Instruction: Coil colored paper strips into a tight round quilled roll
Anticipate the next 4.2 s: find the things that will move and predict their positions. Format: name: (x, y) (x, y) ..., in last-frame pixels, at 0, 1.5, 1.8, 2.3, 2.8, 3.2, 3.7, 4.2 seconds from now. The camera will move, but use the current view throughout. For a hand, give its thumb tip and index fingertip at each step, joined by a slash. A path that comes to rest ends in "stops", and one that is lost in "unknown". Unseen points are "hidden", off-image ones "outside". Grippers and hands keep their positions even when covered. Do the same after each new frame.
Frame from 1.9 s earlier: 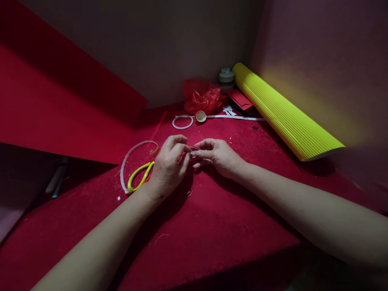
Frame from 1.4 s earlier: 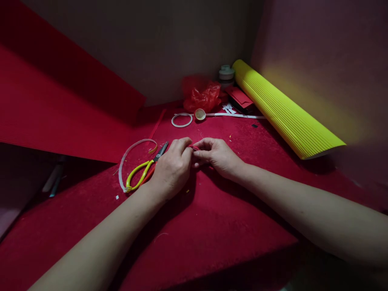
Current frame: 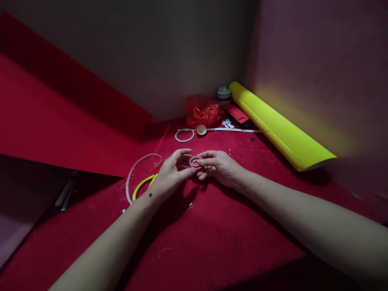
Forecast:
left hand: (197, 168)/(193, 154) (200, 169)/(199, 166) (199, 167)/(198, 164) (201, 168)/(198, 164) (203, 170)/(196, 163) (201, 173)/(198, 165) stops
right hand: (197, 163)/(196, 161) (195, 170)/(196, 160) (195, 168)/(197, 159) (196, 167)/(196, 161) (196, 170)/(194, 165) (195, 171)/(193, 166) (198, 172)/(197, 154) (198, 173)/(196, 157)

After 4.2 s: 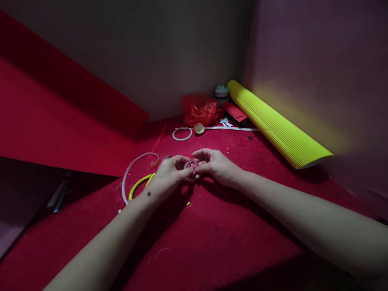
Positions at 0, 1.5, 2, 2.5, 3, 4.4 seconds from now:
red quilled paper coil: (191, 167) (192, 161) stops
left hand: (199, 168)/(195, 165) (196, 166)/(190, 159) (194, 166)/(191, 158) (194, 161)/(192, 157) (193, 161)/(192, 157) (195, 166)/(195, 158)
right hand: (196, 172)/(193, 156) (194, 166)/(191, 156) stops

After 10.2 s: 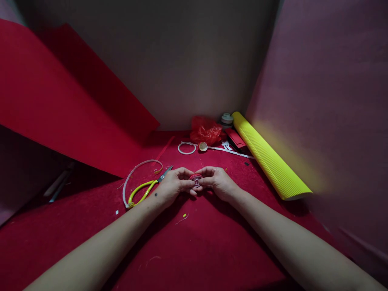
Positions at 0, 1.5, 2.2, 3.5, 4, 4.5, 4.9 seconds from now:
left hand: (200, 184)/(194, 178) (194, 178)/(195, 175) (192, 180)/(193, 175) (196, 180)/(193, 175) (195, 181)/(194, 177) (196, 182)/(194, 179) (198, 184)/(196, 181)

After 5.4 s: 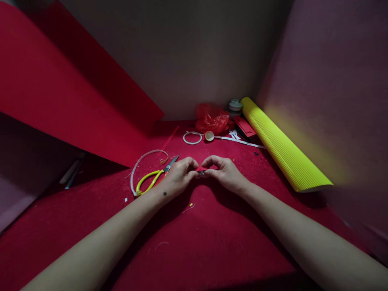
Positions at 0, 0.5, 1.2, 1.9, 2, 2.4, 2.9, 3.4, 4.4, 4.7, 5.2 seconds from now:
curved white paper strip with yellow ends: (143, 155) (143, 155) (142, 157) (155, 143) stops
left hand: (200, 173)/(199, 172) (205, 175)/(200, 168) (129, 189)/(135, 192) (167, 154)/(171, 153) (190, 162)/(191, 163) (205, 173)/(201, 175) (203, 175)/(199, 174) (205, 175)/(199, 172) (201, 176)/(198, 173) (197, 171)/(200, 167) (199, 172)/(200, 170)
right hand: (202, 172)/(203, 169) (203, 175)/(205, 169) (209, 166)/(210, 160) (208, 168)/(210, 161) (209, 168)/(209, 161) (204, 171)/(204, 166) (202, 176)/(201, 168) (200, 176)/(200, 169) (202, 177)/(200, 168) (204, 180)/(198, 159) (200, 178)/(196, 164)

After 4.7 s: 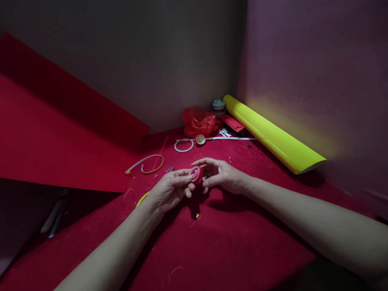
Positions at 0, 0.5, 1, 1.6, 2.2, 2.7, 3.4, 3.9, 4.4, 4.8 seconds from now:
left hand: (195, 178)/(199, 174) (198, 179)/(199, 176) (196, 175)/(192, 174) (199, 176)/(197, 176) (197, 176)/(199, 180) (197, 175)/(197, 178) (192, 156)/(190, 159) (188, 156)/(188, 160) (205, 171)/(203, 178) (198, 175)/(197, 176)
right hand: (205, 186)/(194, 166) (200, 185)/(193, 172) (200, 184)/(194, 171) (199, 179)/(196, 172) (198, 181)/(194, 175) (199, 181)/(197, 175) (198, 182)/(196, 176) (199, 180)/(197, 173) (200, 180)/(198, 168) (201, 178)/(198, 168)

